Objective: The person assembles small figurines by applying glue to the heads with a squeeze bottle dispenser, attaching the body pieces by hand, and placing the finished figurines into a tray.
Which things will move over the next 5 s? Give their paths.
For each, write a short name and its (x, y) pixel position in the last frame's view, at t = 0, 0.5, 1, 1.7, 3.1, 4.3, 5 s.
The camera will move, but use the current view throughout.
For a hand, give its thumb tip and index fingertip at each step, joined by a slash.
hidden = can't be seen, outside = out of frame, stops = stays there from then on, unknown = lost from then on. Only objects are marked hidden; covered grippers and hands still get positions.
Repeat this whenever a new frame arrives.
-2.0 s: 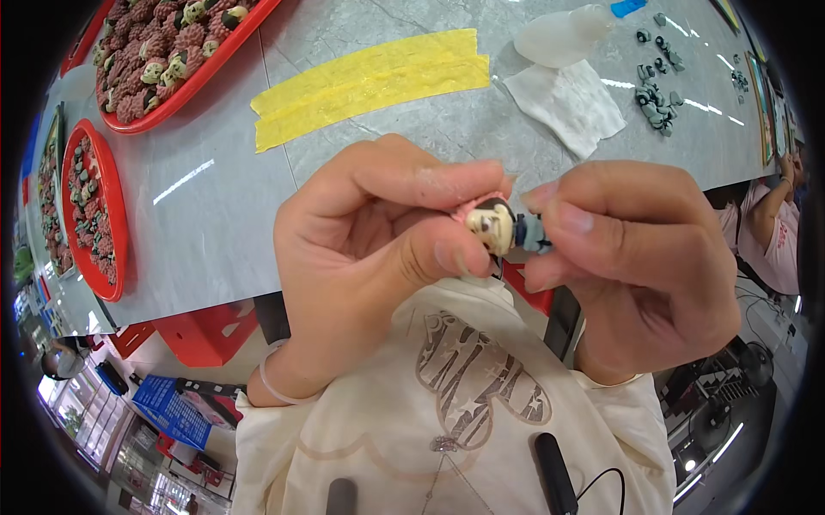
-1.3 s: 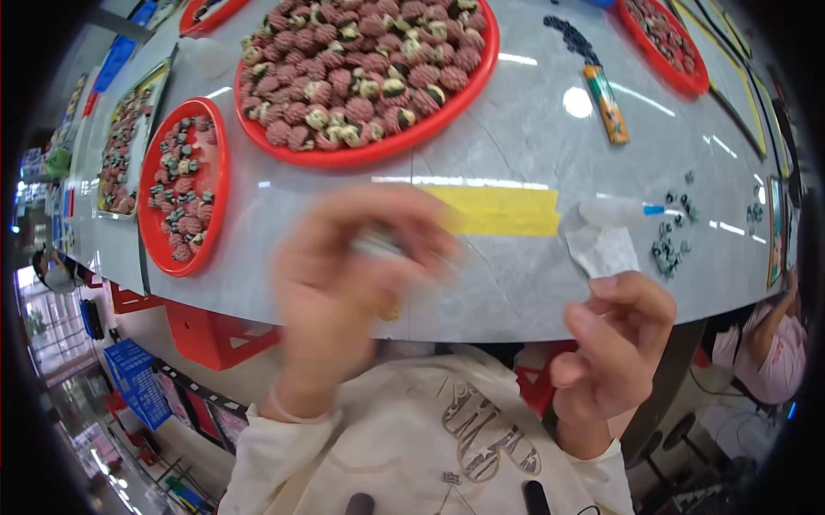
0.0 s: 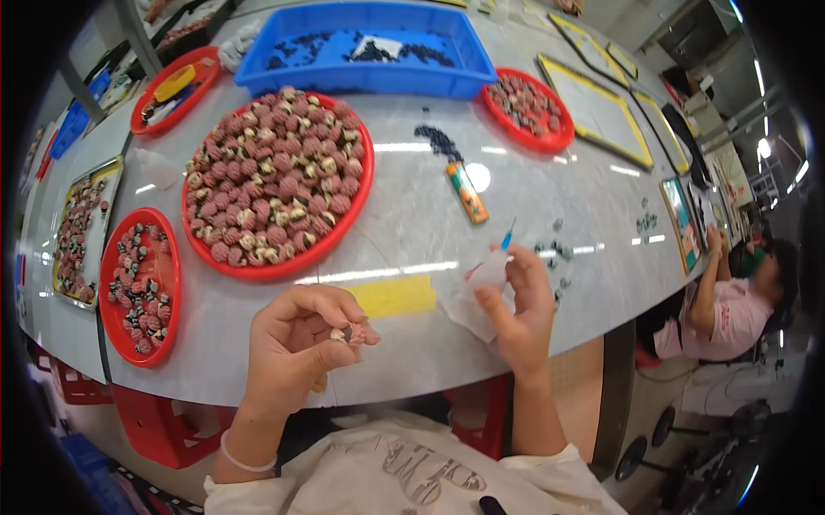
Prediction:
translucent glue bottle with blue needle tip: (490, 272) (511, 350) (483, 370) (519, 297) (454, 264) stops
figurine head with pink hat: (348, 336) (398, 379) (402, 377) (405, 368) (420, 366) (191, 271) hidden
small blue-grey figurine body: hidden hidden hidden hidden (455, 365) (195, 280) hidden
left hand: (355, 354)/(336, 321) (379, 393)/(399, 348) (389, 387)/(404, 359) (395, 377)/(406, 352) (417, 370)/(411, 341) (198, 271)/(193, 238) (255, 166)/(255, 150)
right hand: (485, 289)/(496, 259) (547, 365)/(546, 306) (527, 406)/(532, 341) (536, 315)/(551, 278) (462, 381)/(473, 350) (482, 394)/(485, 333) (531, 306)/(526, 292)

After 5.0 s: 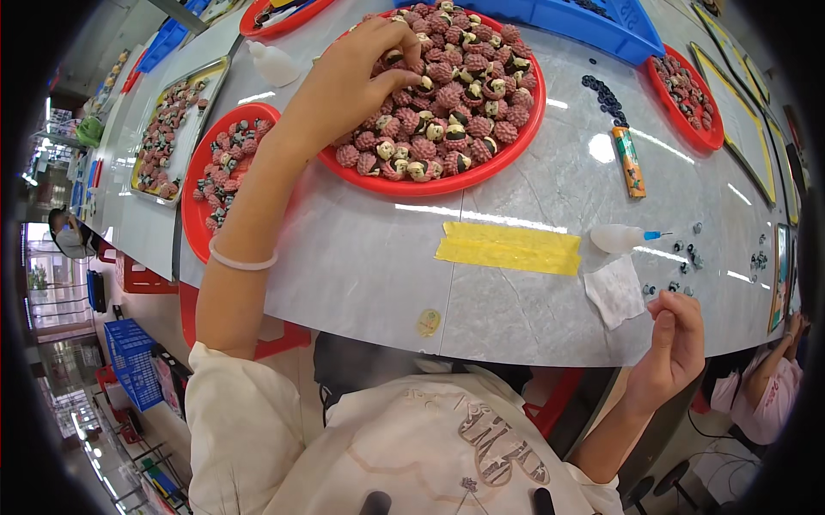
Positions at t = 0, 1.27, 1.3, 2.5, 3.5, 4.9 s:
translucent glue bottle with blue needle tip: (619, 238) (643, 352) (642, 356) (611, 237) stops
figurine head with pink hat: hidden (536, 339) (536, 340) (520, 326) (560, 347) hidden
left hand: (410, 72)/(413, 54) (531, 347)/(541, 307) (531, 347)/(541, 306) (514, 328)/(518, 301) (561, 355)/(556, 313) (411, 132)/(422, 115)
right hand: (667, 311)/(667, 295) (670, 365)/(663, 308) (662, 385)/(665, 319) (677, 270)/(689, 251) (580, 381)/(608, 349) (679, 321)/(678, 292)

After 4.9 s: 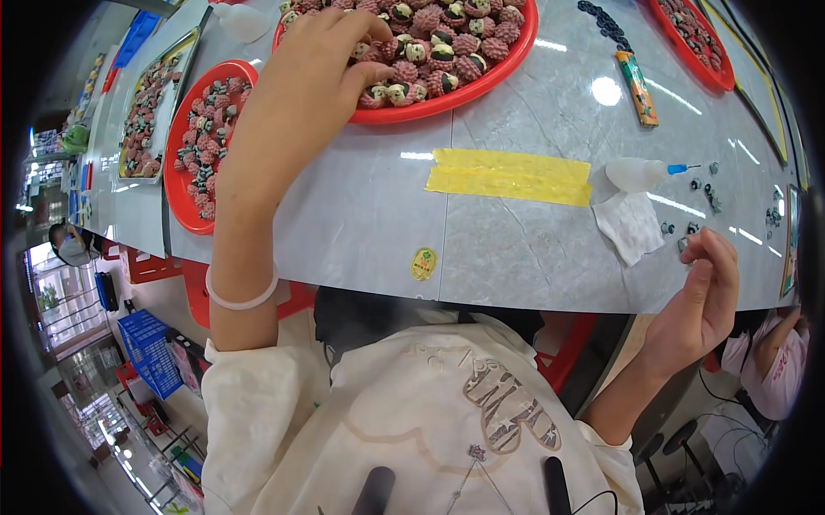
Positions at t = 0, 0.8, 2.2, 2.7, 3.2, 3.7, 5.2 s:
translucent glue bottle with blue needle tip: (639, 174) (685, 223) (649, 317) (633, 180) (624, 172) stops
figurine head with pink hat: hidden (492, 209) (549, 272) (549, 276) (560, 279) (576, 288) hidden
small blue-grey figurine body: hidden hidden hidden hidden (705, 187) (675, 273) hidden
left hand: (386, 53)/(397, 35) (484, 209)/(503, 184) (539, 263)/(556, 245) (538, 268)/(552, 252) (551, 270)/(557, 252) (577, 286)/(575, 258) (232, 112)/(231, 72)
right hand: (706, 265)/(704, 232) (685, 228)/(692, 190) (674, 368)/(705, 286) (634, 190)/(660, 165) (704, 198)/(710, 180) (685, 296)/(689, 250) (657, 328)/(665, 266)

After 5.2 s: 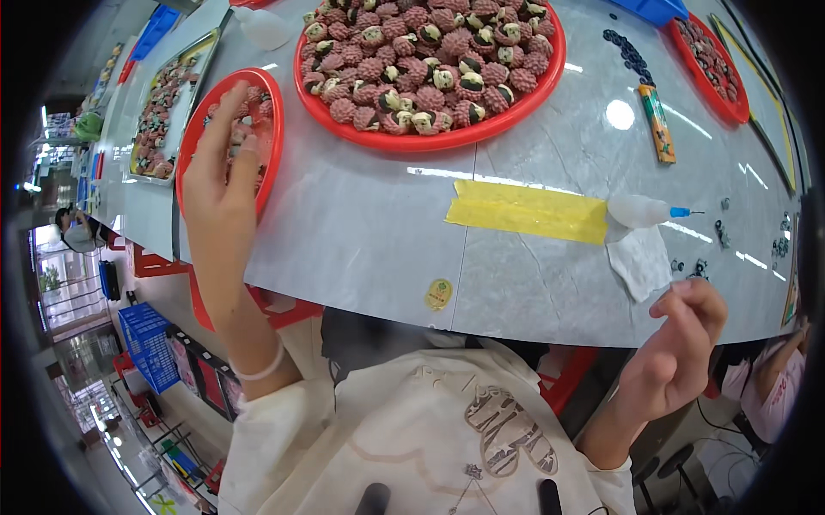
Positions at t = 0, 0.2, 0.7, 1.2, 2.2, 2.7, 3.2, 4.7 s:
translucent glue bottle with blue needle tip: (641, 211) (641, 211) (641, 211) (686, 285) (659, 355) (651, 213) stops
figurine head with pink hat: hidden hidden (439, 77) (551, 287) (554, 297) (550, 301) (562, 301) (581, 331)
left hand: (248, 125)/(248, 82) (380, 74)/(407, 41) (442, 93)/(453, 65) (543, 288)/(559, 263) (547, 302)/(559, 264) (540, 304)/(548, 273) (555, 303)/(554, 272) (573, 365)/(565, 308)
right hand: (661, 366)/(672, 304) (684, 327)/(680, 283) (693, 250)/(701, 224) (697, 297)/(698, 241) (661, 411)/(712, 336) (647, 230)/(675, 203) (708, 263)/(712, 248) (601, 335)/(618, 343)

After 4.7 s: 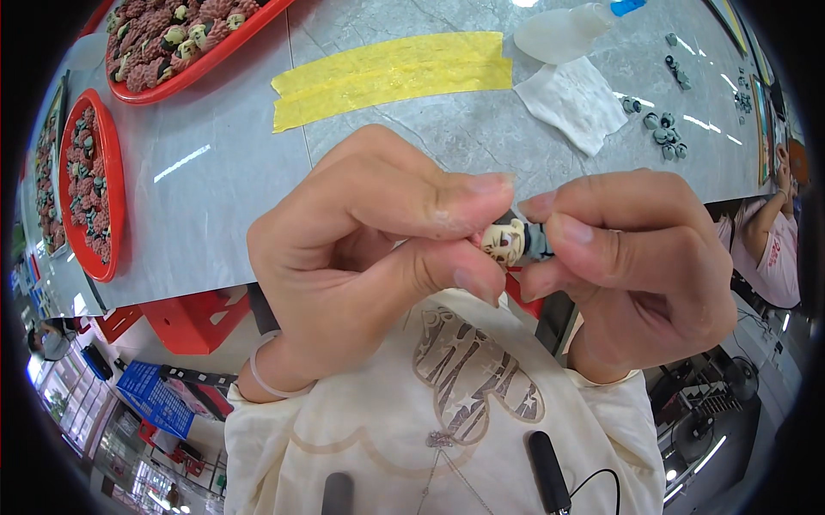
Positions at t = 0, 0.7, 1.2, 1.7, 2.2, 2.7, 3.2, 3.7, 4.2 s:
translucent glue bottle with blue needle tip: (563, 33) (563, 33) (563, 33) (653, 109) (659, 179) (667, 248) (588, 34) (563, 21) (563, 21)
figurine head with pink hat: hidden hidden hidden (342, 166) (426, 208) (430, 207) (438, 214) (427, 200) (458, 219)
small blue-grey figurine body: hidden hidden hidden hidden hidden hidden hidden (664, 123) (687, 131)
left hand: (501, 305)/(463, 205) (67, 136)/(72, 100) (149, 54)/(143, 29) (303, 192)/(360, 111) (401, 226)/(429, 140) (414, 224)/(431, 149) (418, 233)/(428, 163) (409, 215)/(412, 157) (442, 236)/(444, 168)
right hand: (546, 234)/(579, 247) (656, 215)/(641, 122) (664, 104)/(670, 68) (687, 154)/(645, 73) (722, 235)/(663, 108) (736, 276)/(718, 152) (594, 61)/(633, 23) (674, 132)/(673, 116) (702, 149)/(698, 112)

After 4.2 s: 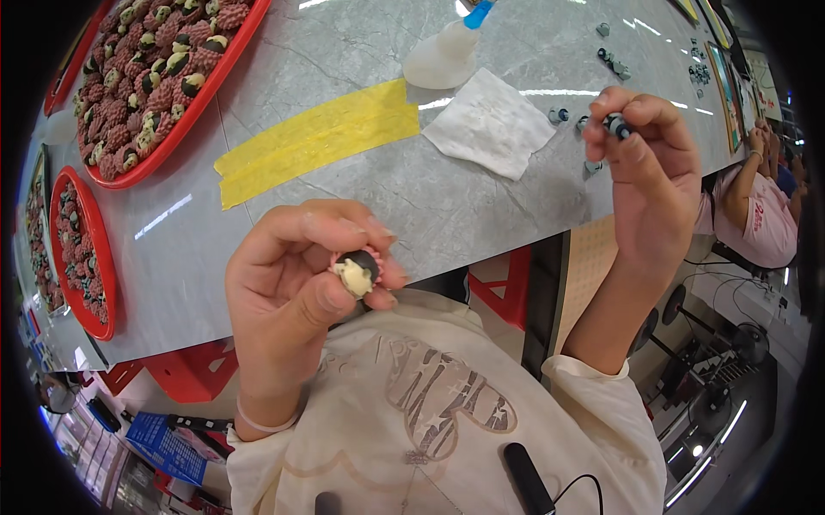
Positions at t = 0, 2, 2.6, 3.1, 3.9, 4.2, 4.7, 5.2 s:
translucent glue bottle with blue needle tip: (442, 58) (442, 58) (442, 58) (442, 66) (554, 208) (541, 278) (651, 118) (519, 40)
figurine head with pink hat: (357, 272) (52, 258) hidden hidden hidden hidden hidden hidden
small blue-grey figurine body: (617, 126) (58, 253) hidden hidden hidden hidden hidden hidden
figurine head with pink hat: hidden hidden hidden (163, 208) (336, 247) (343, 244) (346, 238) (331, 246)
left hand: (336, 292)/(347, 226) (79, 252)/(69, 213) (123, 110)/(122, 87) (136, 241)/(178, 141) (294, 261)/(348, 183) (306, 254)/(358, 187) (314, 247)/(361, 186) (281, 259)/(330, 203)
right hand: (637, 141)/(628, 102) (485, 343)/(486, 181) (581, 173)/(559, 131) (461, 83)/(466, 34) (638, 263)/(587, 129) (616, 385)/(630, 185) (669, 173)/(660, 101) (615, 132)/(626, 107)

